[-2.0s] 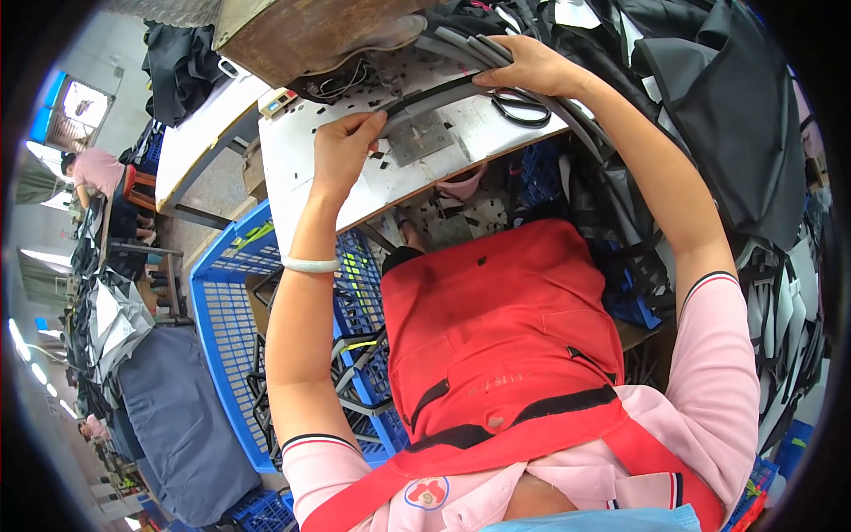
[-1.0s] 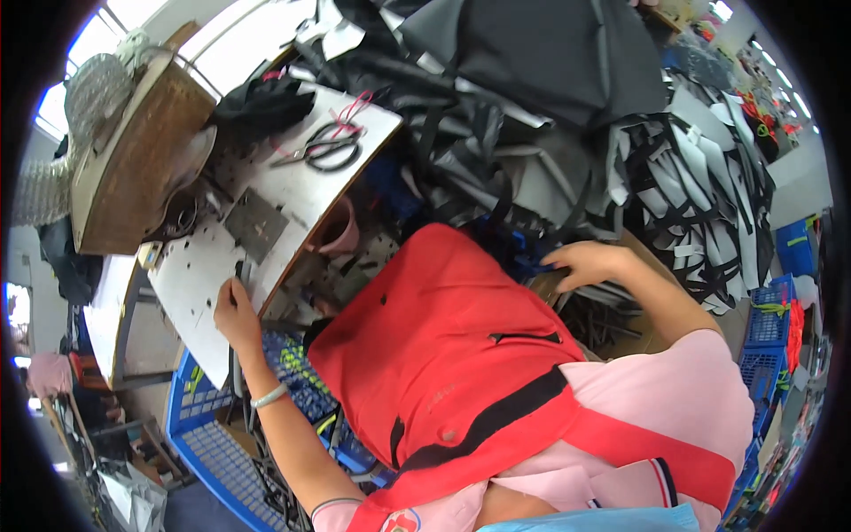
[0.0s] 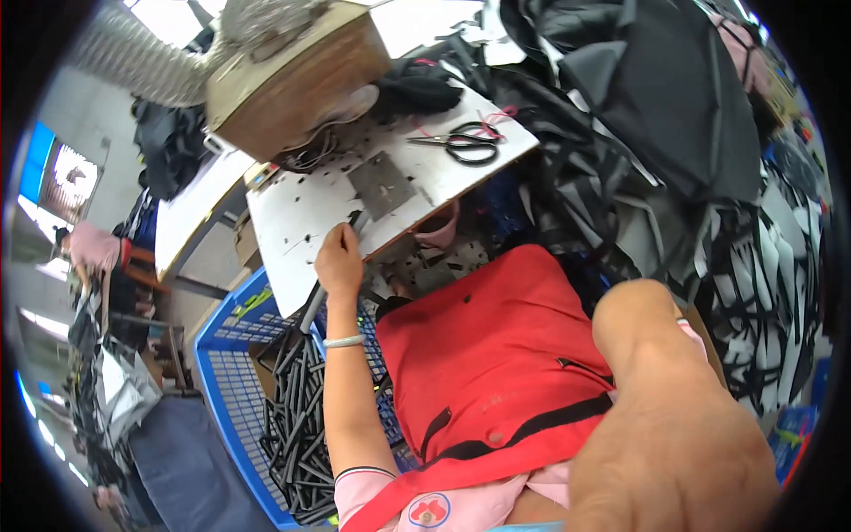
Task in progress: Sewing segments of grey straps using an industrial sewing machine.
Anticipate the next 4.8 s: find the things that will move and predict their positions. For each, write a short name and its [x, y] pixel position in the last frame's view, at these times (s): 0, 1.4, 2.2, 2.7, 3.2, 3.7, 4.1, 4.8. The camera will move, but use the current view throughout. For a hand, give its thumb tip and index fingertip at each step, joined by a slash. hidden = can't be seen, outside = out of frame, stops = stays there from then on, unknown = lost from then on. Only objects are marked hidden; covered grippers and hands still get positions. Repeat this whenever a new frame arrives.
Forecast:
chain of linked grey straps: [314, 306] [312, 308] [366, 338] [438, 324] stops
left hand: [346, 227]/[346, 225] [344, 233]/[342, 230] [433, 267]/[437, 269] unknown
right hand: [736, 371]/[698, 502] [403, 390]/[424, 408] [421, 345]/[408, 316] [436, 318]/[431, 322] stops

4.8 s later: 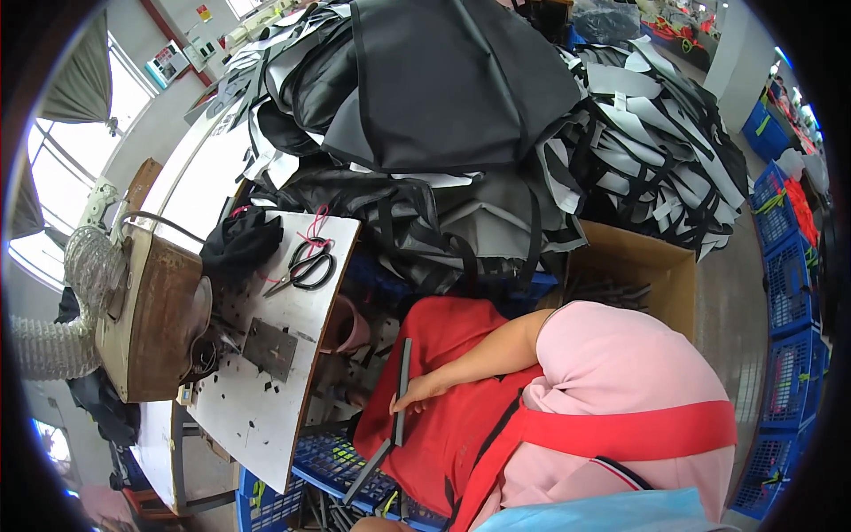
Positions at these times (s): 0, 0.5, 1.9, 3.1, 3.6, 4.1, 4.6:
right hand: [393, 409]/[393, 414] [394, 408]/[394, 412] [396, 412]/[405, 416] [397, 412]/[407, 416] [396, 414]/[408, 416] [395, 417]/[404, 419] [397, 378]/[412, 390]

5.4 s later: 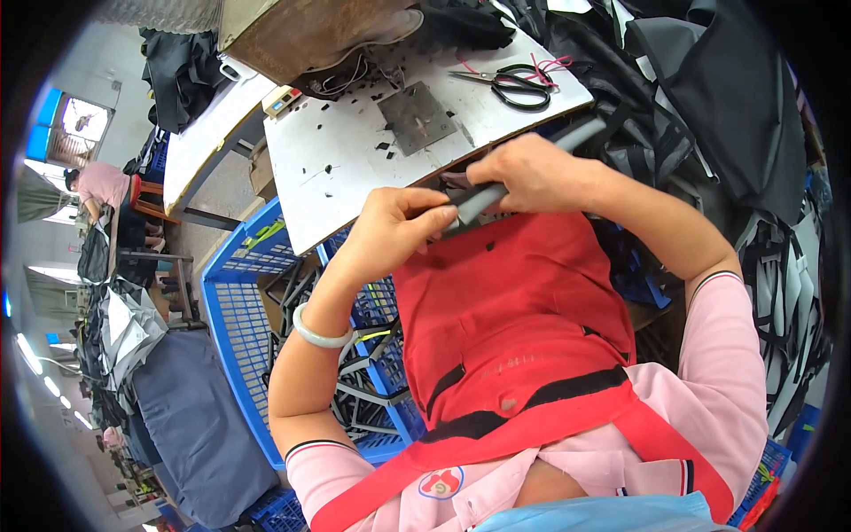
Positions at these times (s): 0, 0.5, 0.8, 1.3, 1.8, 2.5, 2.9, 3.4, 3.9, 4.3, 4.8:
chain of linked grey straps: [468, 209] [426, 108] [422, 100] [357, 132] [401, 247] [411, 108] [409, 91] [447, 156] [406, 179] [418, 112] [412, 99]
bundle of grey strap segments: hidden hidden hidden [496, 49] [484, 152] [494, 68] [487, 58] [469, 181] [490, 102] [489, 73] [482, 65]
left hand: [455, 211]/[456, 216] [409, 114]/[409, 119] [404, 106]/[405, 110] [368, 95]/[372, 97] [448, 134]/[449, 139] [402, 112]/[401, 115] [397, 98]/[399, 102] [460, 111]/[456, 115] [418, 153]/[425, 163] [407, 114]/[403, 118] [397, 102]/[398, 108]
right hand: [493, 200]/[486, 182] [453, 110]/[444, 90] [448, 99]/[433, 81] [445, 69]/[439, 51] [445, 215]/[441, 197] [463, 98]/[453, 59] [459, 86]/[449, 49] [428, 225]/[428, 221] [477, 141]/[462, 100] [468, 104]/[458, 56] [459, 92]/[452, 47]

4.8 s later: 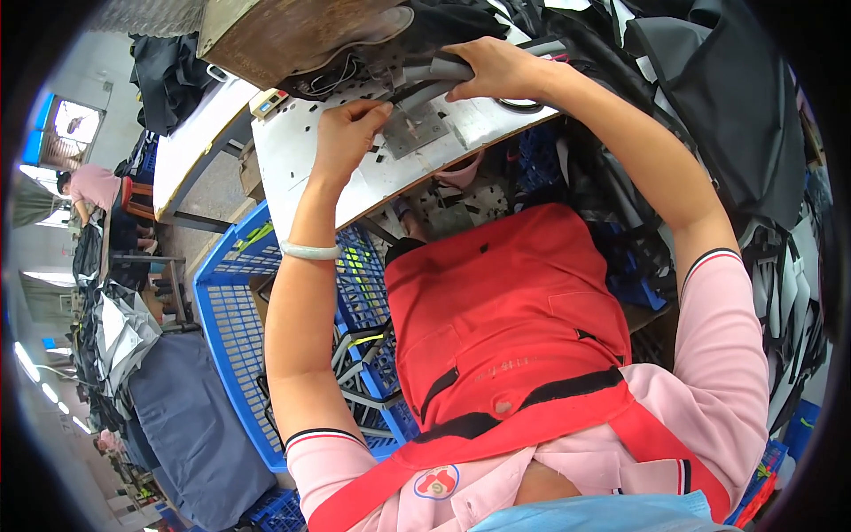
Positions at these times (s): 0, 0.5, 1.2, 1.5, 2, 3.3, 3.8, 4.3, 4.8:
chain of linked grey straps: [403, 102] [336, 161] [361, 168] [370, 165] [373, 168] [378, 102] [379, 182] [428, 201] [424, 132]
bundle of grey strap segments: [476, 66] [517, 120] hidden hidden hidden hidden hidden hidden hidden
black-handled scissors: [512, 97] [512, 97] [512, 97] [498, 83] [475, 137] [506, 83] [505, 99] stops
left hand: [387, 106]/[389, 111] [347, 132]/[350, 135] [361, 160]/[358, 159] [365, 159]/[361, 156] [373, 162]/[372, 160] [379, 101]/[372, 95] [403, 119]/[401, 116] [436, 180]/[438, 189] [408, 139]/[408, 140]
right hand: [452, 95]/[444, 48] [505, 154]/[507, 131] [561, 198]/[559, 192] [520, 89]/[508, 77] [489, 159]/[485, 142] [510, 90]/[515, 70] [488, 137]/[481, 121] [459, 196]/[452, 185] [475, 118]/[467, 99]

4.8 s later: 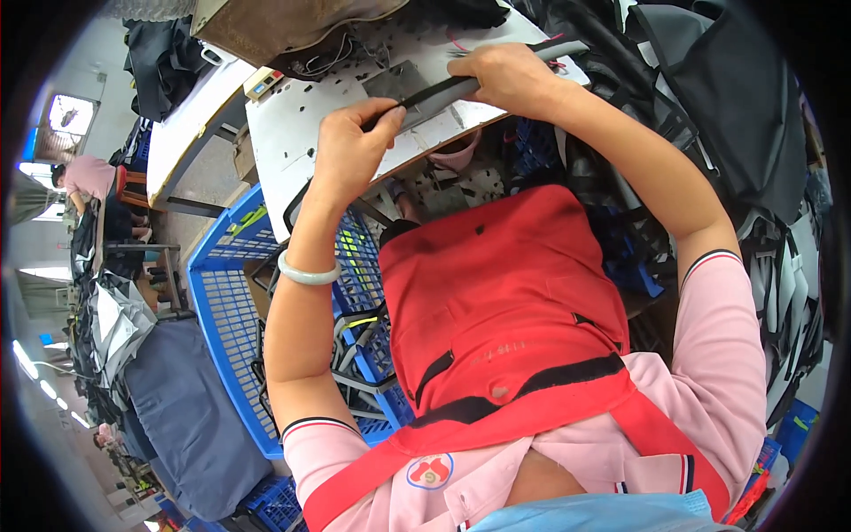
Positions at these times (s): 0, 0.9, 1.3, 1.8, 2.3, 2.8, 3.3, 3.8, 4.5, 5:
chain of linked grey straps: [419, 108] [379, 83] [432, 140] [382, 191] [398, 105] [391, 80] [341, 153] [378, 215] [393, 96] [382, 79]
bundle of grey strap segments: hidden [471, 36] [443, 177] [483, 91] [484, 63] [478, 46] [479, 41] [464, 126] [478, 55] [475, 45]
left hand: [403, 114]/[403, 116] [369, 75]/[376, 78] [450, 100]/[443, 102] [408, 140]/[409, 128] [386, 103]/[391, 108] [381, 83]/[379, 84] [358, 79]/[362, 81] [401, 141]/[404, 146] [380, 96]/[380, 103] [371, 82]/[375, 85]
right hand: [471, 95]/[464, 76] [434, 61]/[425, 38] [406, 205]/[404, 203] [460, 123]/[447, 89] [455, 95]/[444, 58] [445, 73]/[440, 34] [455, 62]/[453, 33] [443, 160]/[427, 132] [454, 84]/[441, 39] [444, 69]/[442, 19]

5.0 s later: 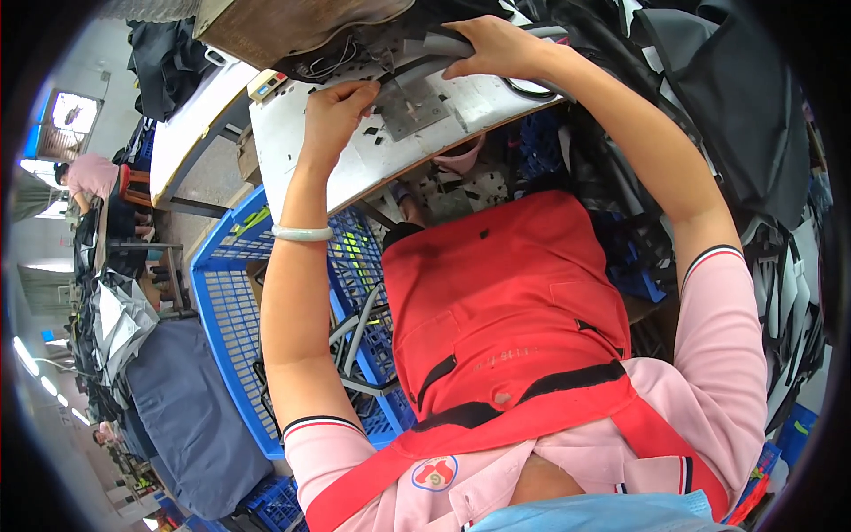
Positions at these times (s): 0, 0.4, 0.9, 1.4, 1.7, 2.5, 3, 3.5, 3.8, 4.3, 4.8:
chain of linked grey straps: [386, 84] [331, 148] [375, 205] [400, 106] [393, 92] [429, 148] [397, 157] [394, 88] [390, 83] [337, 148] [382, 243]
bundle of grey strap segments: [479, 49] [488, 43] [468, 124] [483, 65] [479, 57] [473, 154] [490, 97] [490, 53] [489, 47] [494, 49] [454, 152]
left hand: [375, 86]/[379, 89] [355, 91]/[359, 94] [404, 127]/[408, 133] [394, 107]/[392, 110] [384, 95]/[385, 97] [437, 109]/[432, 112] [395, 153]/[402, 163] [387, 94]/[387, 99] [383, 87]/[384, 89] [359, 85]/[368, 90] [412, 130]/[418, 137]
right hand: [447, 74]/[445, 23] [463, 74]/[456, 33] [447, 153]/[420, 129] [473, 91]/[456, 46] [461, 80]/[454, 29] [425, 207]/[414, 197] [490, 116]/[471, 76] [486, 74]/[472, 43] [480, 68]/[475, 43] [486, 72]/[478, 37] [458, 180]/[438, 163]

